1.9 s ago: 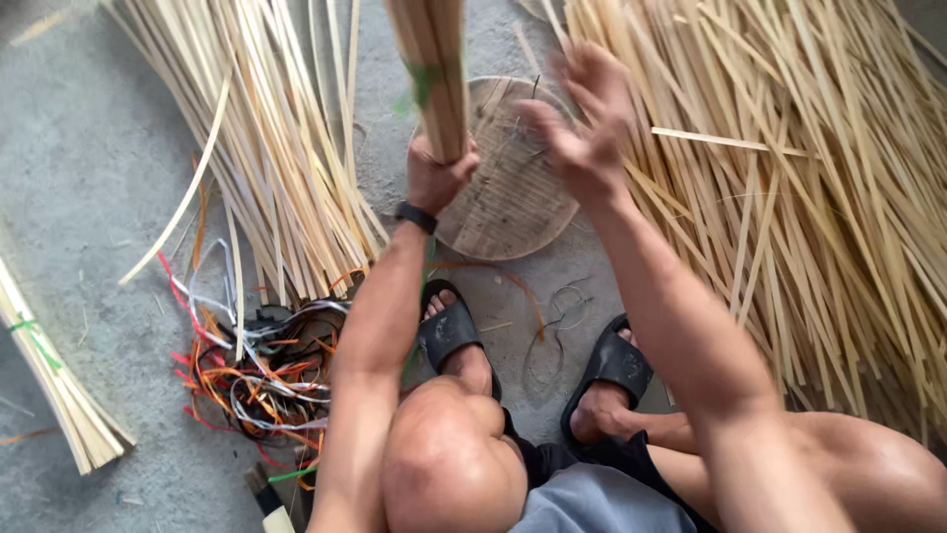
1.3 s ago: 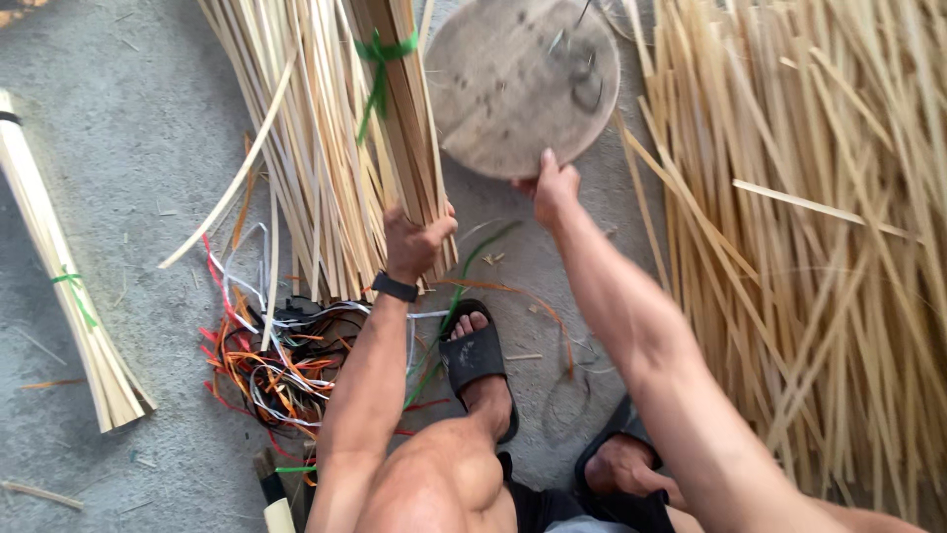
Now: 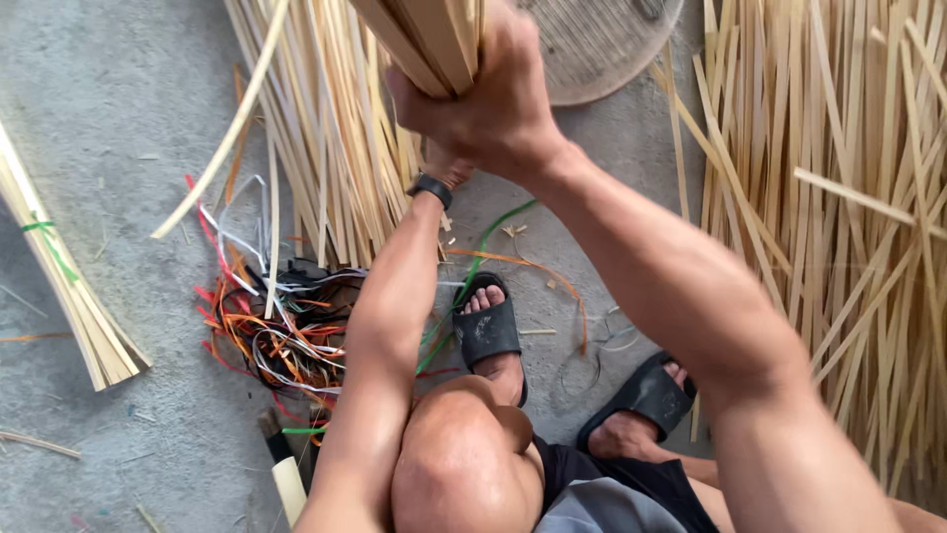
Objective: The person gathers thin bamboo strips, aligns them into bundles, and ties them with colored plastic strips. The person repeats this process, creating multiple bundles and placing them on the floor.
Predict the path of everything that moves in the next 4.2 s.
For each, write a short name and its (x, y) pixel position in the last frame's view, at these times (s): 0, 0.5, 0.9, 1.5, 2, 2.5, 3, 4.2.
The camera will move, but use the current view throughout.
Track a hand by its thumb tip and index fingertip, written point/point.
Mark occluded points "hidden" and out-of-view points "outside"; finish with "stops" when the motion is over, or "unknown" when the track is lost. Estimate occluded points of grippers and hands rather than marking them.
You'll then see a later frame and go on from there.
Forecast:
bamboo strip bundle with green and black ties: (434, 44) (458, 32) (507, 42) (508, 57) (459, 11) outside (739, 45) (734, 7)
round wooden board: (584, 18) (584, 18) (584, 18) (584, 18) (584, 18) (579, 78) (585, 133) (585, 133)
left hand: (495, 141)/(475, 98) (495, 134)/(482, 100) (535, 85)/(538, 79) (533, 95)/(538, 79) (512, 114)/(497, 107) (505, 118)/(494, 114) (640, 148)/(635, 124) (620, 137)/(619, 103)
right hand: (389, 70)/(415, 47) (415, 105)/(440, 30) (503, 184)/(490, 164) (488, 205)/(484, 185) (549, 140)/(542, 120) (568, 177)/(559, 181) (691, 76)/(701, 25) (672, 69)/(674, 67)

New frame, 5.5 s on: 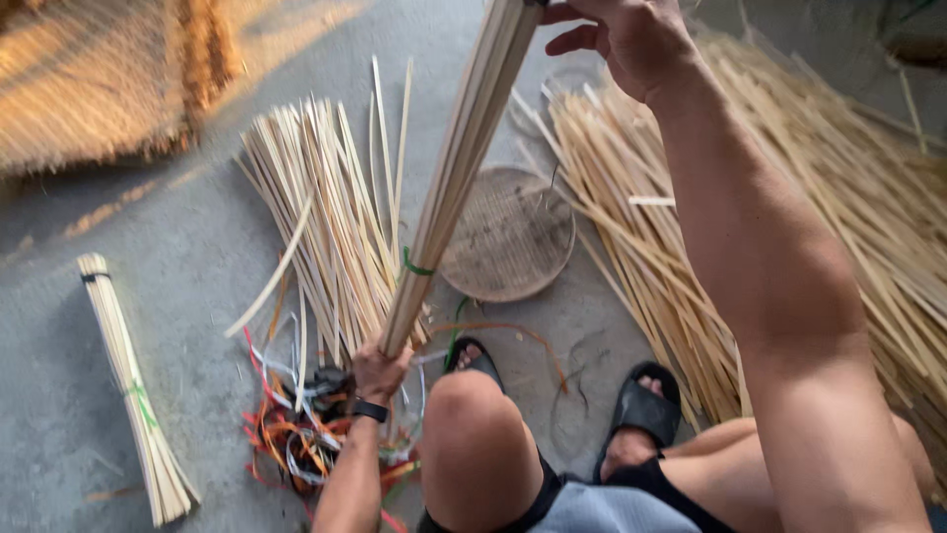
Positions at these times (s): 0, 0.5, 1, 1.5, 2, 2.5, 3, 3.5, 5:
bamboo strip bundle with green and black ties: (451, 185) (243, 316) (128, 381) stops
single curved bamboo strip: (284, 264) (284, 264) (284, 264) (284, 264) (330, 307) (394, 295) hidden hidden hidden
loose bunch of bamboo strips: (326, 215) (326, 215) (326, 215) (326, 215) (326, 215) (326, 215) (326, 215) (326, 215) (304, 273)
left hand: (407, 348)/(392, 332) (329, 467)/(312, 469) (211, 414)/(167, 415) (259, 342)/(244, 330) (348, 524)/(359, 510) (292, 530)/(296, 528) (345, 382)/(300, 381) (315, 329)/(271, 355) (357, 322)/(361, 317)

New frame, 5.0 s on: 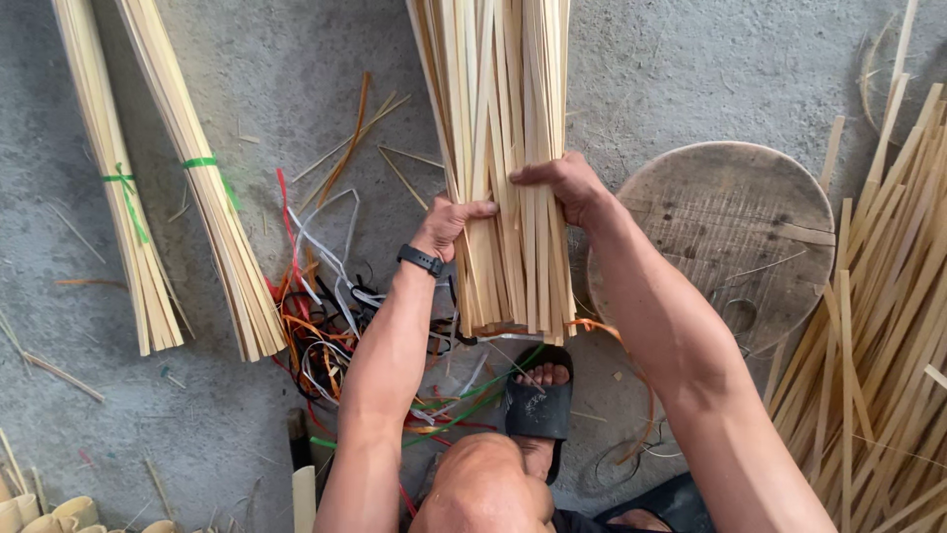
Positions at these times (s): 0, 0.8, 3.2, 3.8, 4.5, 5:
bamboo strip bundle with orange tie: (536, 104) (546, 112) outside outside outside outside
loose bunch of bamboo strips: (471, 104) (450, 111) (667, 313) stops
left hand: (490, 210)/(491, 190) (485, 211)/(481, 206) (920, 369)/(938, 317) (865, 361)/(900, 293) (827, 468)/(914, 344) (829, 439)/(844, 421)
right hand: (518, 177)/(521, 174) (548, 183)/(547, 175) outside outside unknown

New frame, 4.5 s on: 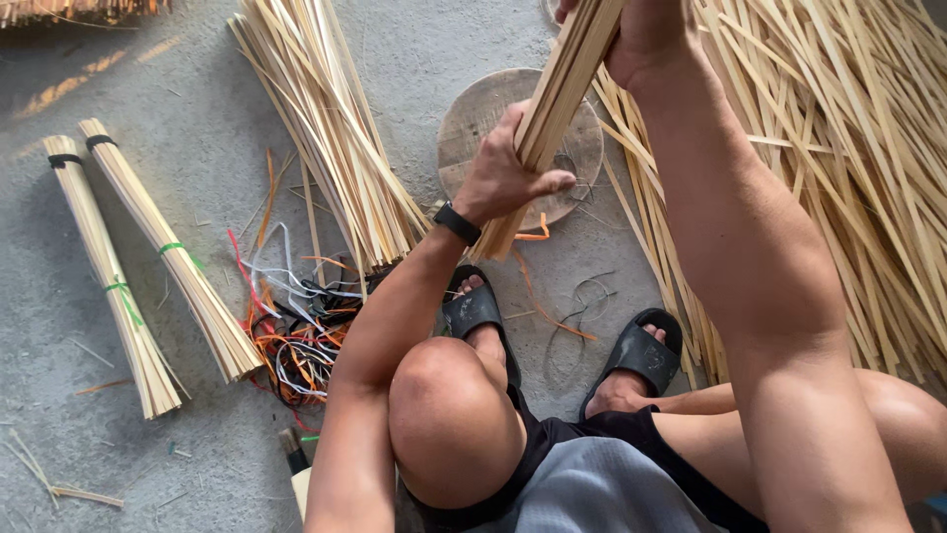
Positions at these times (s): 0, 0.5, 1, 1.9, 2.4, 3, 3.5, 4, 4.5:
bamboo strip bundle with orange tie: (570, 74) (611, 108) (632, 101) (460, 88) (425, 108) (434, 124) (432, 147) (404, 161) (255, 190)
left hand: (574, 189)/(540, 96) (529, 159)/(539, 151) (504, 131)/(438, 66) (474, 21)/(474, 35) unknown

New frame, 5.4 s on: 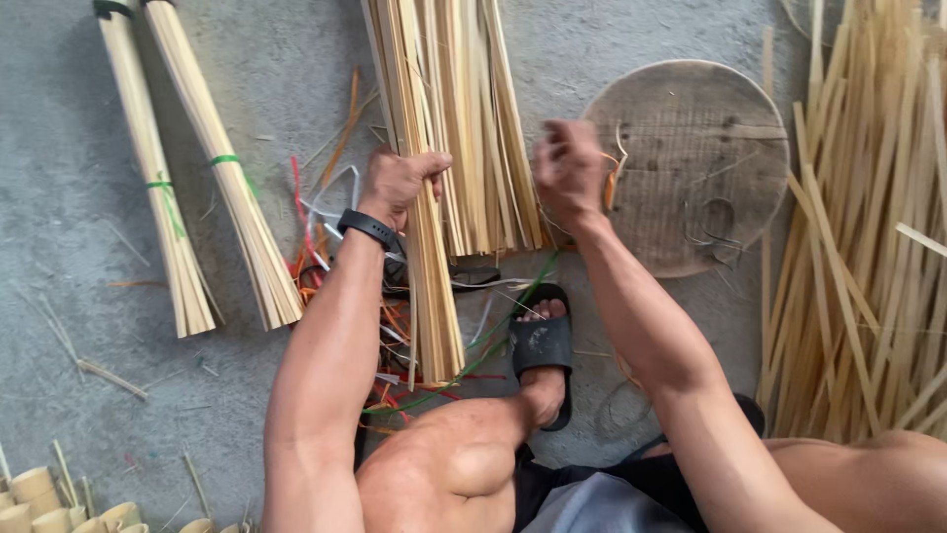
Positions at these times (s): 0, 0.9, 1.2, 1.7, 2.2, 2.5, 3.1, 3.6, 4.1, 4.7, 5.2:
bamboo strip bundle with orange tie: (408, 133) (551, 191) (601, 232) (655, 233) (695, 254) (646, 220) (637, 222) (635, 224) (636, 233) (628, 239) (625, 250)
orange plastic tie: (610, 181) (654, 208) (596, 233) (668, 411) (643, 320) (638, 299) (622, 295) (616, 282) (621, 292) (612, 277) (610, 289)
left hand: (446, 156)/(445, 166) (555, 252)/(549, 233) (595, 296)/(608, 230) (601, 258)/(630, 223) (614, 255)/(638, 225) (609, 271)/(622, 238) (612, 288)/(614, 244) (604, 295)/(610, 253) (604, 293)/(611, 263) (612, 284)/(587, 275) (599, 277)/(586, 276)
right hand: (541, 145)/(551, 128) (578, 172)/(575, 165) (609, 200)/(608, 223) (666, 356)/(672, 353) (640, 223)/(637, 216) (713, 258)/(726, 246) (628, 292)/(625, 269) (633, 273)/(634, 254) (612, 286)/(599, 260) (610, 267)/(598, 277) (595, 294)/(599, 297)

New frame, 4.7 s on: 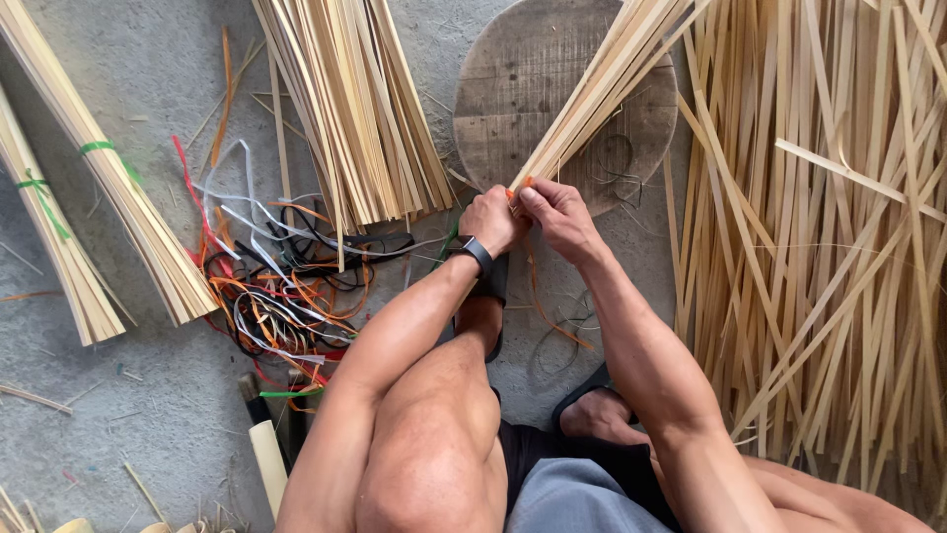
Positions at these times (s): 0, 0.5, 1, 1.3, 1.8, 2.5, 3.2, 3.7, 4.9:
orange plastic tie: (515, 194) (513, 203) (511, 200) (509, 198) (507, 194) (517, 188) (517, 187) (523, 185) (546, 179)
left hand: (533, 212)/(509, 209) (522, 208)/(511, 211) (508, 197)/(507, 188) (512, 192)/(512, 177) (524, 200)/(521, 196) (503, 185)/(498, 183) (497, 164)/(498, 167) (521, 192)/(521, 172) (531, 188)/(533, 181)
right hand: (525, 193)/(515, 205) (510, 220)/(516, 224) (501, 191)/(510, 198) (511, 189)/(510, 185) (532, 205)/(531, 209) (543, 199)/(541, 196) (540, 179)/(538, 196) (523, 195)/(517, 183) (580, 175)/(579, 153)

